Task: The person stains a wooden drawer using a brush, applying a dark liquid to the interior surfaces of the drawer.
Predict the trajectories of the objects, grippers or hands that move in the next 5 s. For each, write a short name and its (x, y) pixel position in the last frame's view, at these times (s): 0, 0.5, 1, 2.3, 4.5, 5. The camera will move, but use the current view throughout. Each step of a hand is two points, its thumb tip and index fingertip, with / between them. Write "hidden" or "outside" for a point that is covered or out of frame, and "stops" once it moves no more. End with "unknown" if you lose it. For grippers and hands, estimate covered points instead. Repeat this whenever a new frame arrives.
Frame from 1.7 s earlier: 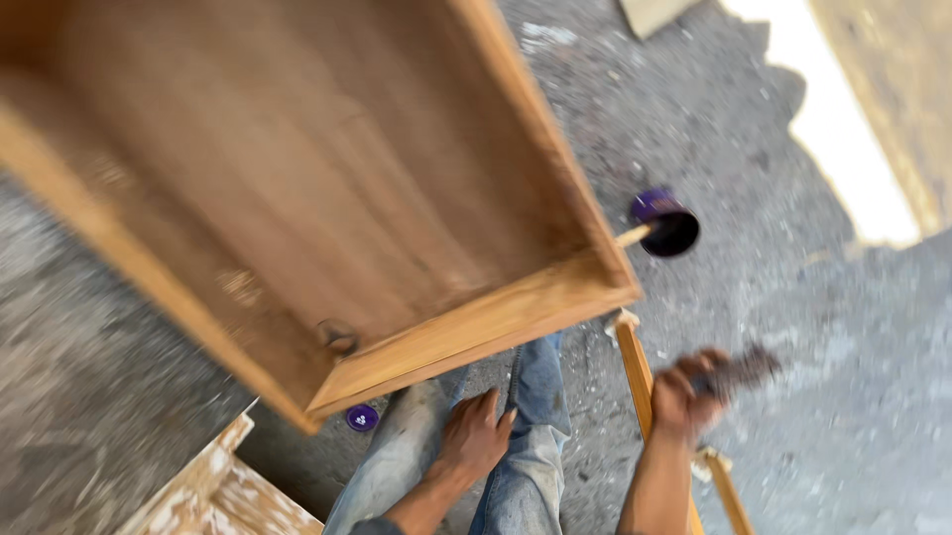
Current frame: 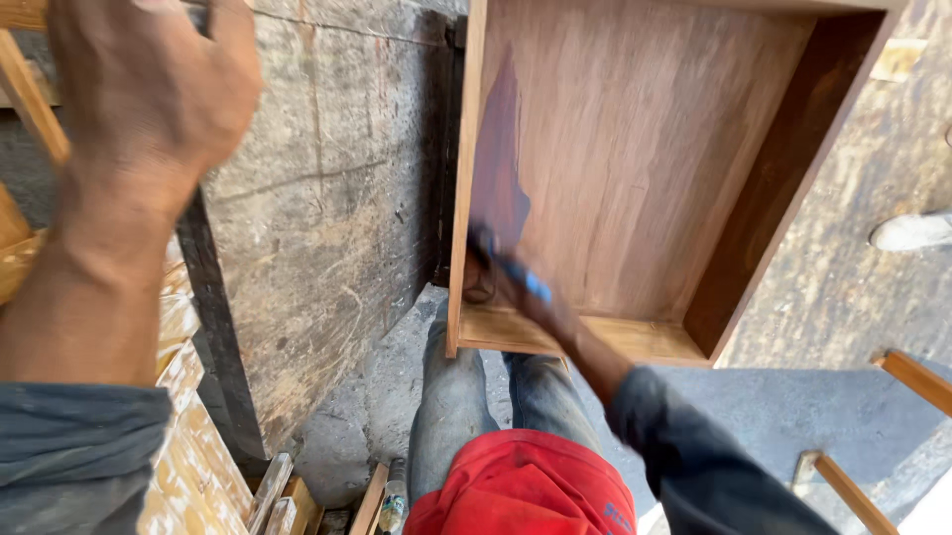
blue-handled paintbrush: (509, 265) (554, 24) (544, 95) (544, 26) (497, 308) (493, 286)
right hand: (508, 249)/(498, 225) (523, 41)/(538, 15) (526, 91)/(538, 64) (523, 22)/outside (488, 306)/(487, 294) (488, 300)/(477, 287)

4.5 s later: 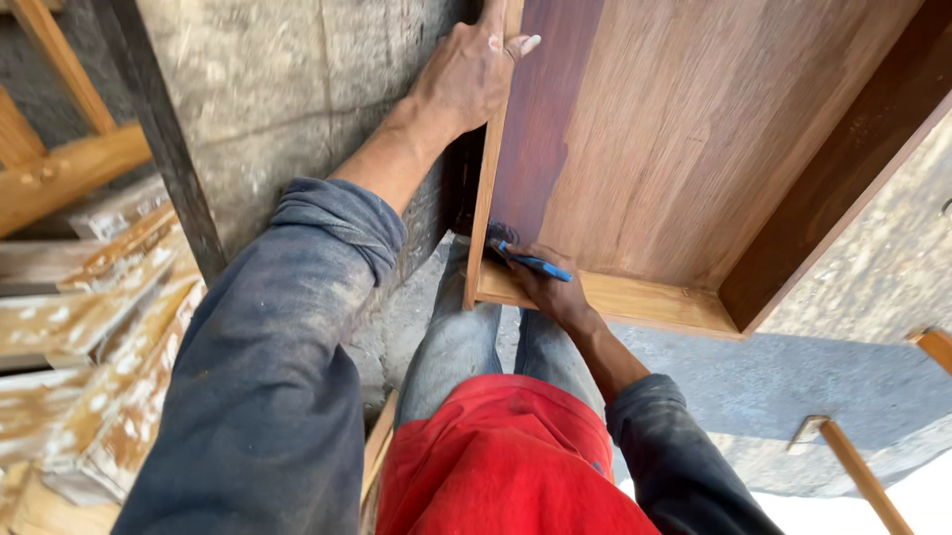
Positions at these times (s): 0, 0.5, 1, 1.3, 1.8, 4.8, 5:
blue-handled paintbrush: (521, 257) (518, 233) (547, 261) (583, 185) outside (614, 265) (581, 274)
right hand: (511, 254)/(512, 241) (512, 248)/(501, 233) (549, 265)/(538, 256) (584, 190)/(556, 176) outside (612, 269)/(594, 259) (595, 272)/(577, 261)

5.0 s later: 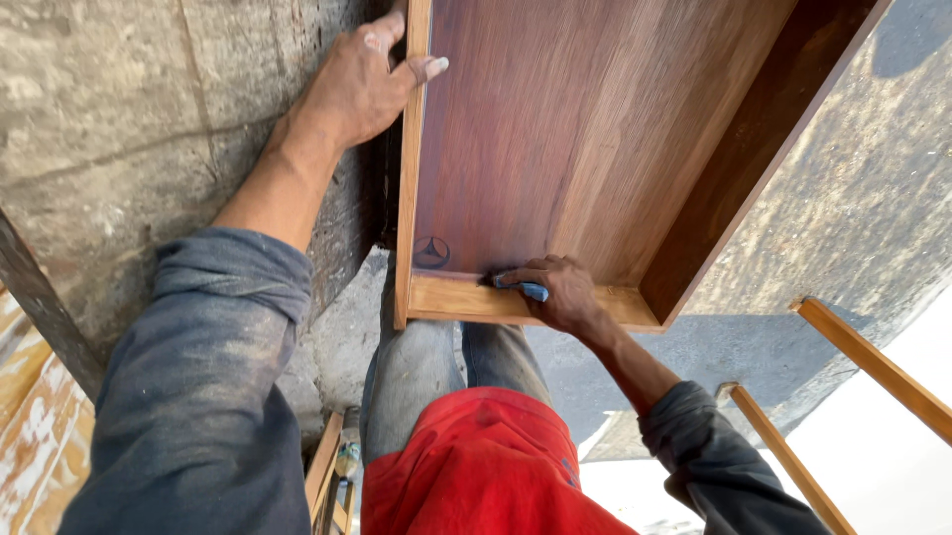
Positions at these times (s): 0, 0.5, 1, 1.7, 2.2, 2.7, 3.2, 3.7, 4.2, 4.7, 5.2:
blue-handled paintbrush: (515, 284) (679, 8) (675, 82) (583, 262) (734, 13) (632, 245) (589, 282) (785, 30) (791, 38) (631, 291) (678, 220)
left hand: (441, 58)/(428, 28) (440, 55)/outside (444, 60)/(431, 15) (450, 61)/(439, 27) (445, 59)/(432, 15) (441, 64)/(436, 36) (450, 64)/(431, 24) (449, 55)/(440, 30) (443, 58)/(438, 33) (439, 69)/(421, 12) (428, 64)/(422, 16)
right hand: (528, 280)/(509, 271) (677, 3)/outside (657, 111)/(652, 110) (589, 261)/(581, 254) outside (636, 248)/(614, 232) (597, 278)/(594, 270) (775, 37)/(794, 18) (786, 45)/(792, 18) (633, 294)/(625, 275) (670, 214)/(662, 199)

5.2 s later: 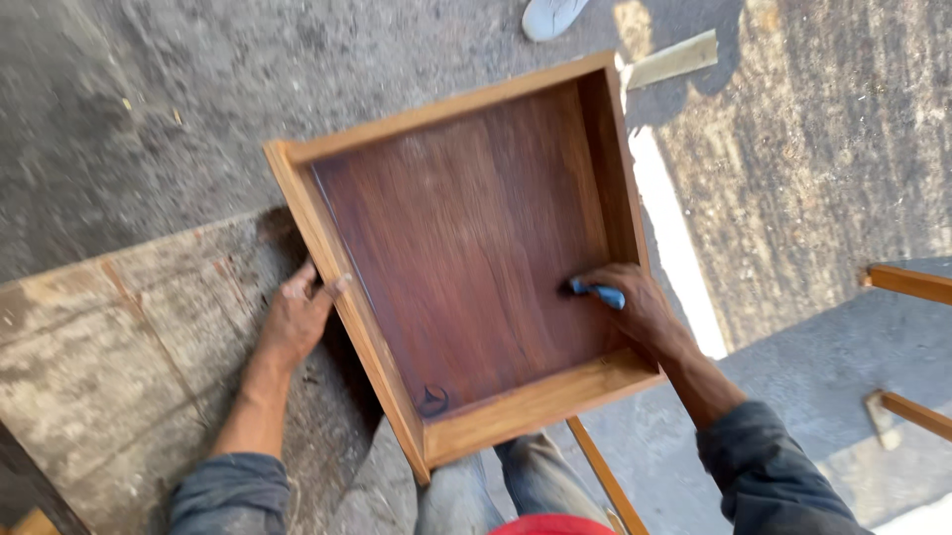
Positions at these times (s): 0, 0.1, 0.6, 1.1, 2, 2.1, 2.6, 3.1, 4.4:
blue-handled paintbrush: (593, 291) (579, 235) (580, 145) (572, 132) (557, 122) (578, 173) (602, 295) (589, 270) (618, 340)
left hand: (338, 285)/(329, 257) (341, 279)/(331, 249) (343, 269)/(314, 252) (349, 273)/(327, 254) (351, 279)/(309, 265) (345, 280)/(304, 265) stops
right hand: (584, 290)/(572, 281) (573, 233)/(562, 223) (562, 126)/(580, 118) (560, 116)/(573, 102) (558, 149)/(557, 143) (566, 203)/(571, 183) (584, 295)/(597, 274) (584, 267)/(590, 259) (610, 349)/(605, 352)

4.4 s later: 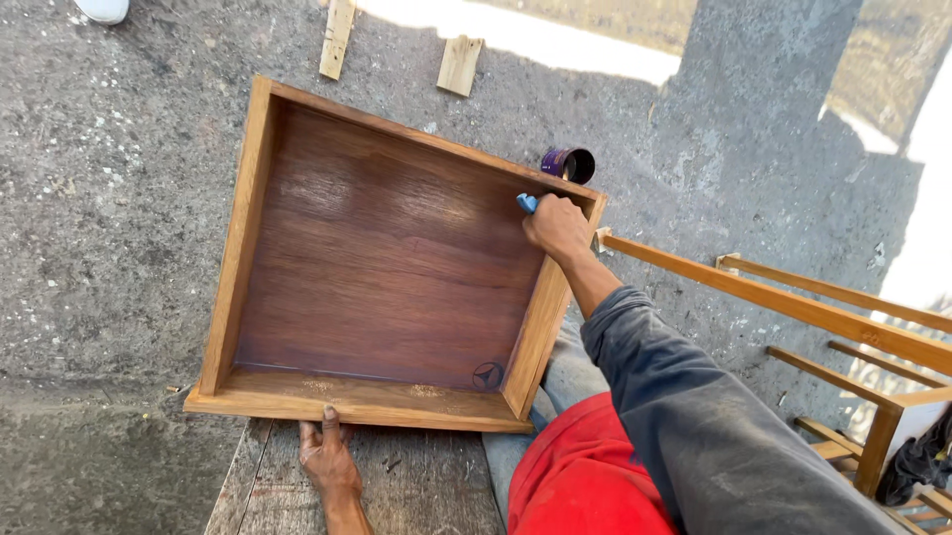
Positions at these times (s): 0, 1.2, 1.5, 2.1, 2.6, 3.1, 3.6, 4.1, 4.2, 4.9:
blue-handled paintbrush: (535, 207) (334, 148) (494, 201) (510, 256) (463, 362) (522, 208) (488, 340) (473, 371) (476, 374) (483, 373)
left hand: (328, 408)/(301, 416) (324, 402)/(300, 395) (329, 402)/(299, 393) (438, 413)/(444, 405) (435, 414)/(433, 404) (437, 408)/(439, 398) (437, 406)/(439, 398) (434, 409)/(435, 402) (433, 409)/(434, 401) (429, 417)/(432, 407)
right hand: (536, 221)/(538, 223) (340, 160)/(319, 149) (493, 212)/(479, 206) (520, 268)/(520, 250) (475, 390)/(473, 377) (522, 232)/(527, 207) (499, 354)/(493, 337) (481, 390)/(484, 376) (478, 396)/(477, 374) (496, 399)/(507, 385)

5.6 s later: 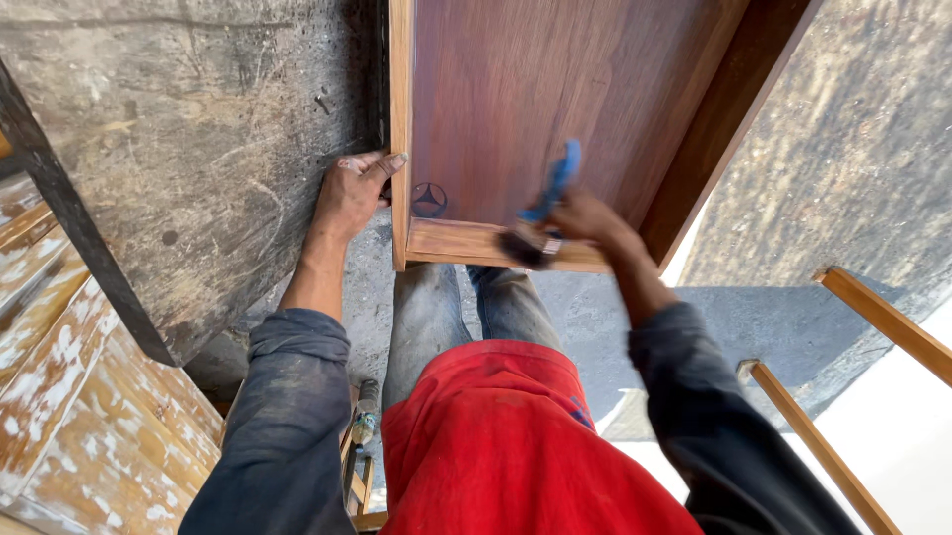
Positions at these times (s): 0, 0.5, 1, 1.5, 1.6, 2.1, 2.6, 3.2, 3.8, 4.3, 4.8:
blue-handled paintbrush: (544, 208) (630, 211) (617, 205) (573, 201) (611, 203) (432, 193) (550, 199) (469, 114) (468, 199) (519, 226) (602, 310)
left hand: (405, 154)/(402, 152) (408, 157)/(403, 152) (406, 157)/(401, 154) (408, 154)/(403, 154) (408, 156)/(403, 156) (401, 158)/(397, 156) (402, 155)/(401, 155) (395, 150)/(394, 154) (383, 138)/(376, 151) (319, 65)/(310, 27) (321, 312)/(287, 267)
right hand: (537, 216)/(537, 217) (635, 211)/(640, 217) (621, 207)/(627, 215) (582, 213)/(588, 214) (611, 217)/(617, 218) (430, 215)/(438, 202) (548, 215)/(560, 206) (444, 109)/(445, 121) (447, 190)/(445, 205) (520, 230)/(527, 214) (605, 304)/(611, 306)

